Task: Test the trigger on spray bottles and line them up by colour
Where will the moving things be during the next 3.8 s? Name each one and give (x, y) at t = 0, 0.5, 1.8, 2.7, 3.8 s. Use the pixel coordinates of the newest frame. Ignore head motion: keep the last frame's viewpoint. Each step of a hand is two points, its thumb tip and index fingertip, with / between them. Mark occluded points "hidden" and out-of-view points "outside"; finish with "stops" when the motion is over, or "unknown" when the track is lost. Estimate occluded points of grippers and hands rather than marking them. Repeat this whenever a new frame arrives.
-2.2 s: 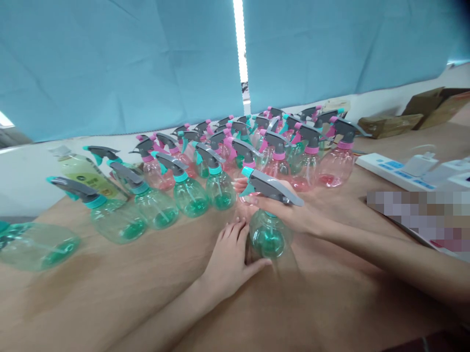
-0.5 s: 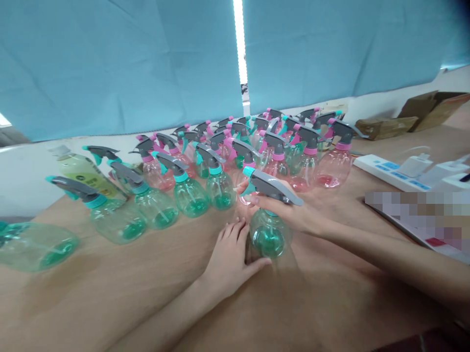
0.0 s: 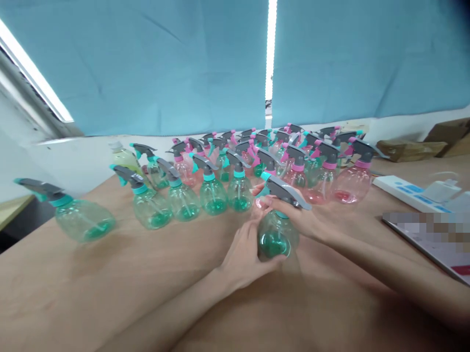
green spray bottle: (278, 228) (210, 247) (113, 221) (117, 212) (117, 212)
green spray bottle: (149, 203) (149, 203) (147, 210) (173, 260) (282, 238)
left hand: (284, 259)/(268, 215) (222, 269)/(198, 228) (112, 231)/(96, 219) (183, 290)/(163, 244) (298, 266)/(275, 217)
right hand: (262, 200)/(257, 193) (178, 226)/(179, 214) (125, 190)/(128, 173) (139, 241)/(142, 216) (267, 216)/(259, 201)

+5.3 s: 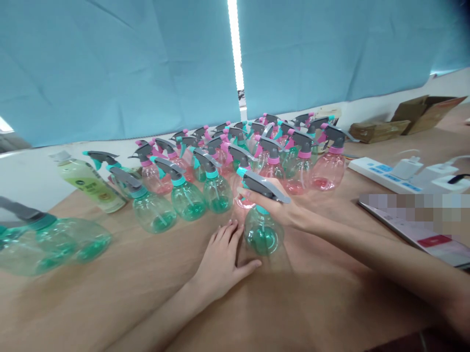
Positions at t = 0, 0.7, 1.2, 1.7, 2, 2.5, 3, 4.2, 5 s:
left hand: (261, 263)/(247, 230) (254, 255)/(247, 233) stops
right hand: (240, 194)/(259, 199) (239, 197)/(236, 193) (240, 198)/(234, 191) (240, 198)/(236, 194) (240, 198)/(239, 197) (240, 197)/(242, 199) (240, 195)/(261, 202) (240, 198)/(237, 192) (240, 199)/(237, 193)

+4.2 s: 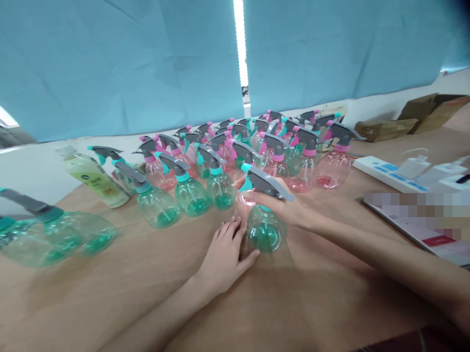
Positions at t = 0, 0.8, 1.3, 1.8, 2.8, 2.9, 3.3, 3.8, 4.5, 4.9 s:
right hand: (245, 194)/(242, 187) (245, 194)/(242, 188) (245, 193)/(245, 193) (246, 189)/(264, 196) (245, 193)/(244, 190) (245, 193)/(245, 190) (246, 193)/(244, 192) (245, 193)/(245, 192) (245, 195)/(249, 194) (247, 195)/(266, 197)

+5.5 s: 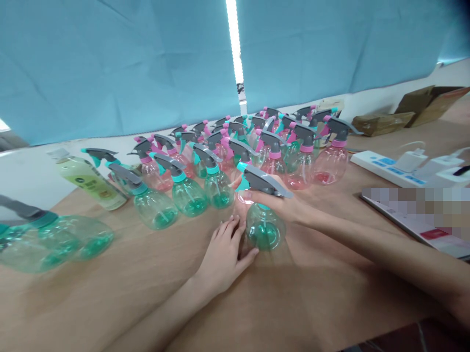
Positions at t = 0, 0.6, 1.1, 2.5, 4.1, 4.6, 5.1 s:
green spray bottle: (266, 220) (265, 220) (265, 220) (264, 222) (113, 280) (112, 236) (117, 227)
left hand: (256, 250)/(250, 229) (255, 250)/(248, 230) (257, 250)/(250, 229) (259, 251)/(250, 228) (145, 297)/(116, 269) (125, 255)/(92, 238) (126, 240)/(97, 228)
right hand: (242, 195)/(239, 188) (242, 195)/(239, 190) (242, 194)/(239, 189) (242, 193)/(257, 197) (82, 307)/(93, 264) (117, 197)/(131, 177) (129, 192)/(140, 173)

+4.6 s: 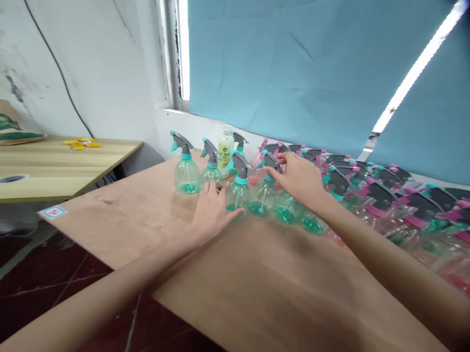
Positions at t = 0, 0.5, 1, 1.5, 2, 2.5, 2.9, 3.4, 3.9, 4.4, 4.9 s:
green spray bottle: (238, 190) (239, 186) (239, 179) stops
green spray bottle: (263, 190) (265, 189) (280, 223) (345, 273) (433, 316) (416, 282) (406, 273) (410, 272) (406, 271) stops
left hand: (242, 208)/(231, 183) (243, 198)/(232, 178) (251, 203)/(241, 180) (382, 321)/(355, 244) outside/(449, 279) (374, 305)/(361, 252) (369, 300)/(358, 256) (368, 296)/(355, 258) (361, 291)/(354, 262) stops
right hand: (269, 167)/(278, 158) (270, 167)/(278, 159) (289, 194)/(291, 182) (401, 261)/(392, 252) outside/(456, 252) (433, 239)/(425, 233) (424, 230)/(430, 236) (438, 228)/(454, 248) (429, 229)/(423, 230) (422, 230)/(409, 222) (425, 232)/(410, 220)

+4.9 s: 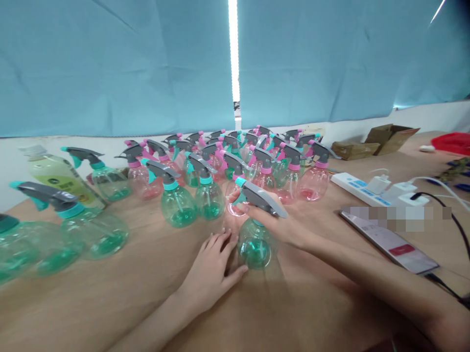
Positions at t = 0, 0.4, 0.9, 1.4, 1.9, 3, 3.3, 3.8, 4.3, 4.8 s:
right hand: (240, 207)/(232, 200) (239, 207)/(235, 202) (241, 208)/(236, 204) (244, 207)/(244, 209) (241, 206)/(253, 212) (240, 208)/(233, 204) (240, 208)/(234, 204) (240, 208)/(234, 204) (239, 209)/(239, 207) (240, 209)/(250, 212)

